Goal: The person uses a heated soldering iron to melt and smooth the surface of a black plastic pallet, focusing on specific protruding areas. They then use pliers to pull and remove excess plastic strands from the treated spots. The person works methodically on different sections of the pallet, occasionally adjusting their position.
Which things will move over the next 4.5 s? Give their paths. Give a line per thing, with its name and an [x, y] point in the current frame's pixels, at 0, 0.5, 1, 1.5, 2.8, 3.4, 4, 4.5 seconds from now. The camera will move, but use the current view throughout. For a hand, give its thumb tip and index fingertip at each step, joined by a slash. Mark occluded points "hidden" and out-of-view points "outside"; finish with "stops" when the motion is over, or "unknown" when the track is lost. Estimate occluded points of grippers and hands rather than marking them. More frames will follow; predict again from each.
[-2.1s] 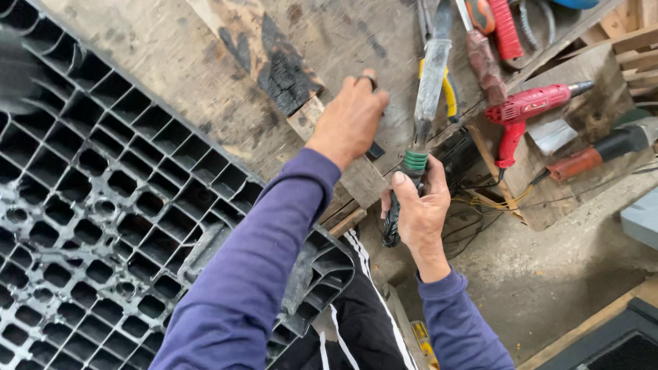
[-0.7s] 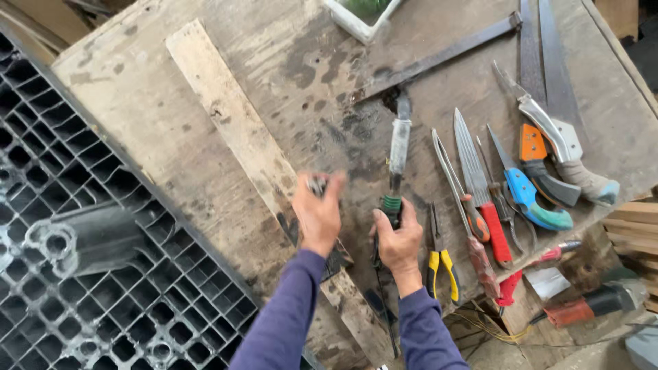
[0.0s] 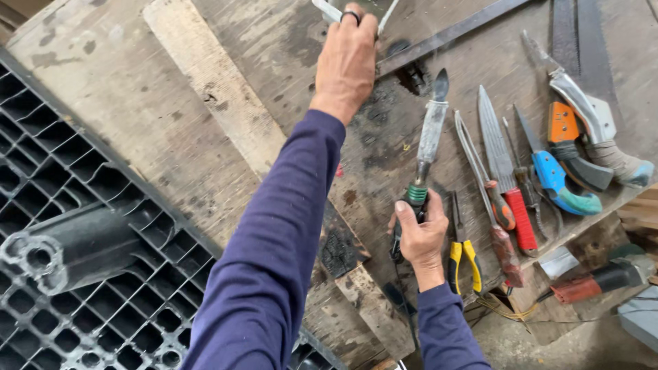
soldering iron with green collar: [423, 170] [425, 167] [424, 164] [398, 146] outside outside outside outside
white tray with green contents: [360, 6] [348, 63] [326, 83] [326, 83] hidden hidden hidden hidden
small crumpled gray rag: hidden hidden hidden [295, 105] outside outside outside outside
left hand: [377, 44]/[368, 31] [367, 148]/[355, 139] [347, 131]/[354, 114] [290, 99]/[301, 89] outside outside outside outside
right hand: [400, 202]/[407, 192] [402, 199]/[411, 189] [399, 199]/[408, 187] [377, 184]/[383, 171] outside outside outside outside

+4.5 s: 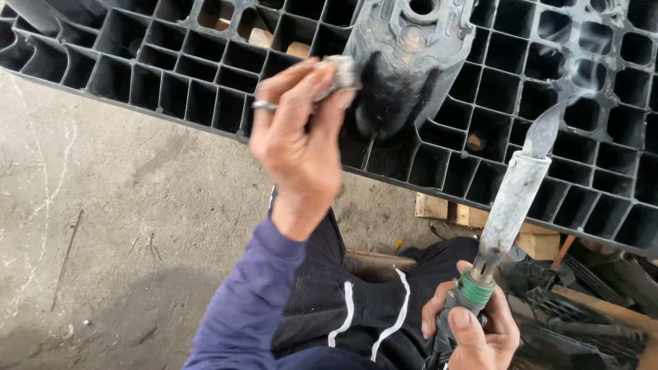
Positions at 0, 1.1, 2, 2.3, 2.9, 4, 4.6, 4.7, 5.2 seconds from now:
soldering iron with green collar: [493, 252] [467, 265] [404, 253] [407, 261] [406, 262] [392, 263] [389, 273] [399, 278] [448, 287]
small crumpled gray rag: [339, 74] [358, 134] [342, 136] [346, 159] [342, 164] [341, 167] [331, 161] [342, 161] [360, 171]
left hand: [352, 95]/[340, 75] [426, 134]/[355, 117] [381, 137]/[367, 126] [388, 162]/[376, 142] [379, 165]/[361, 154] [379, 169]/[362, 156] [386, 175]/[345, 148] [406, 178]/[349, 140] [416, 184]/[359, 164]
right hand: [456, 307]/[463, 266] [438, 311]/[443, 266] [403, 297]/[391, 273] [405, 304]/[399, 274] [409, 306]/[397, 278] [364, 296]/[380, 271] [348, 309]/[359, 290] [353, 311]/[366, 291] [418, 322]/[422, 294]

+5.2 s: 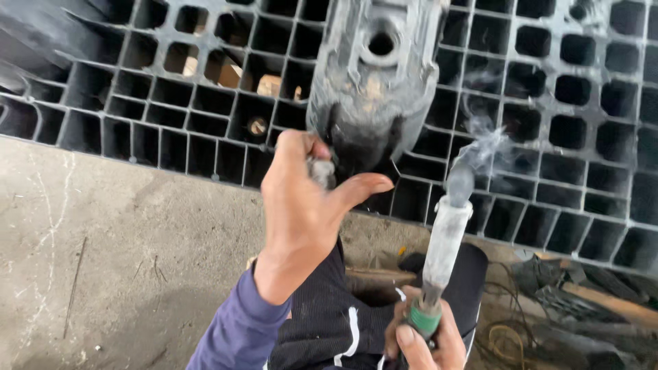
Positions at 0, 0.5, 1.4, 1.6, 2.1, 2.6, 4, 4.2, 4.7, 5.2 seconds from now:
soldering iron with green collar: [434, 285] [475, 263] [477, 259] [463, 262] [444, 285] [448, 285] [350, 262] [348, 262] [354, 262] [359, 277]
small crumpled gray rag: [322, 172] [315, 192] [306, 178] [290, 147] [291, 136] [293, 136] [287, 142] stops
left hand: [383, 181]/[320, 164] [326, 158]/[318, 151] [310, 183]/[298, 147] [297, 153]/[282, 125] [298, 144]/[283, 113] [297, 149]/[287, 117] [288, 154]/[281, 122] stops
right hand: [404, 323]/[408, 293] [486, 308]/[504, 261] [479, 300]/[508, 253] [468, 308]/[497, 261] [437, 330]/[472, 290] [436, 328]/[473, 289] [304, 297]/[314, 284] [299, 297]/[310, 283] [308, 292]/[321, 277] [321, 315]/[329, 300]

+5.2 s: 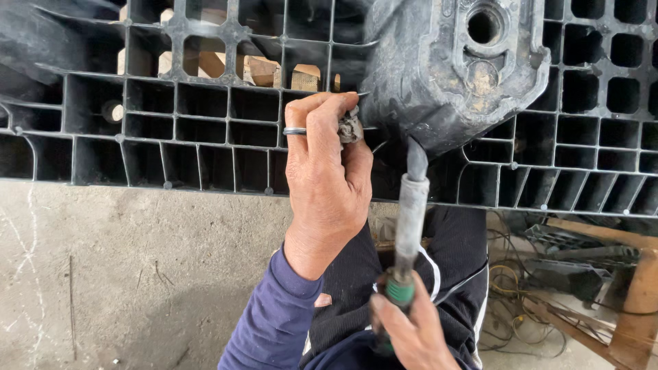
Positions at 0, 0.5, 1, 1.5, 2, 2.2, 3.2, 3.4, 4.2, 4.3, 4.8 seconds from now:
soldering iron with green collar: [406, 255] [405, 246] [374, 241] [372, 242] [372, 243] [378, 242] [431, 250] [444, 246] [499, 211] [503, 211] [497, 207]
small crumpled gray rag: [350, 127] [338, 122] [336, 127] [339, 136] [338, 135] [339, 135] [338, 121] [344, 122] [375, 110] [386, 119] [380, 114]
left hand: [349, 138]/[349, 101] [342, 132]/[339, 101] [344, 129]/[339, 104] [347, 137]/[340, 114] [348, 138]/[340, 114] [348, 137]/[341, 113] [349, 122]/[339, 99] [355, 119]/[346, 97] [384, 115]/[368, 72] [394, 119]/[378, 77] [384, 121]/[379, 88]
right hand: [378, 300]/[380, 283] [378, 292]/[380, 277] [340, 279]/[341, 265] [331, 278]/[336, 262] [335, 280]/[337, 263] [338, 276]/[340, 260] [411, 292]/[418, 266] [432, 290]/[433, 266] [507, 259]/[496, 233] [508, 257]/[497, 232] [509, 254]/[500, 231]

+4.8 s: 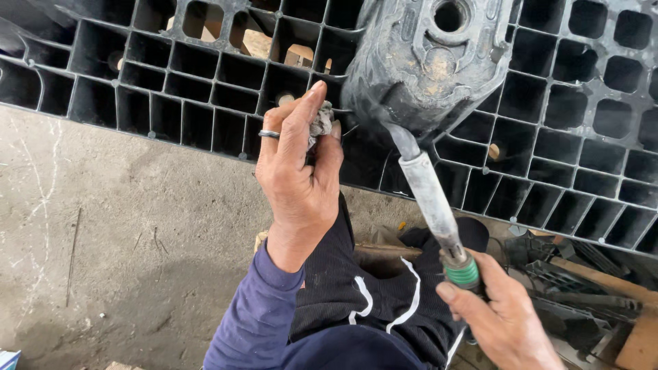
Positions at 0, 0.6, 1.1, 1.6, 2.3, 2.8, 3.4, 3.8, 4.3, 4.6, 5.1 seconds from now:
soldering iron with green collar: [447, 238] [504, 242] [492, 237] [479, 242] [481, 241] [434, 235] [448, 218] [461, 217] [423, 241] [403, 229] [428, 216]
small crumpled gray rag: [322, 120] [329, 138] [385, 116] [372, 122] [418, 145] [327, 89] [319, 86] [330, 84] [338, 84] [345, 88] [358, 90]
left hand: [329, 128]/[319, 94] [345, 139]/[322, 104] [377, 121]/[376, 109] [370, 129]/[365, 109] [415, 159]/[421, 139] [329, 109]/[324, 92] [316, 98]/[313, 79] [330, 96]/[324, 78] [340, 97]/[337, 80] [345, 100]/[343, 80] [357, 104]/[352, 80]
right hand: [444, 288]/[446, 263] [502, 289]/[501, 253] [493, 286]/[491, 247] [472, 284]/[469, 253] [472, 282]/[463, 249] [438, 276]/[440, 242] [451, 265]/[460, 224] [462, 261]/[471, 226] [421, 279]/[406, 251] [410, 265]/[386, 239] [435, 260]/[399, 234]

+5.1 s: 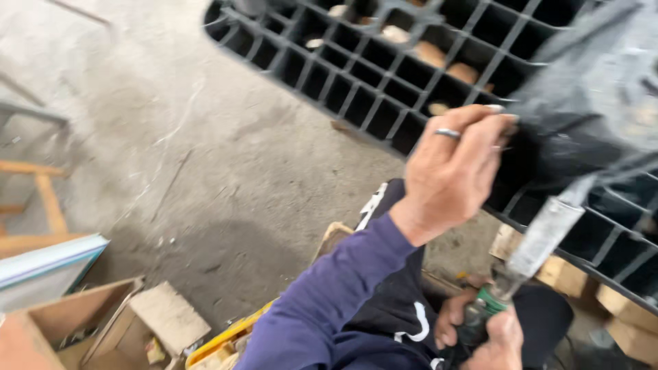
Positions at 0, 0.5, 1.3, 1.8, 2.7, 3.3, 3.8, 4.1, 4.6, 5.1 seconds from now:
soldering iron with green collar: [516, 270] [508, 320] outside outside outside outside outside outside outside outside
black plastic pallet: [493, 72] [493, 72] [493, 72] [523, 131] [598, 122] [632, 118] [593, 84] [553, 82] outside outside
small crumpled gray rag: [506, 123] [592, 220] outside outside [585, 329] hidden hidden hidden hidden outside
left hand: [498, 136]/[506, 112] [524, 154]/[530, 148] outside outside [586, 336]/[619, 325] outside [585, 312]/[627, 318] [483, 277]/[521, 286] outside outside
right hand: [512, 319]/[475, 277] [492, 348]/[474, 319] outside outside outside/[609, 354] outside outside outside outside outside

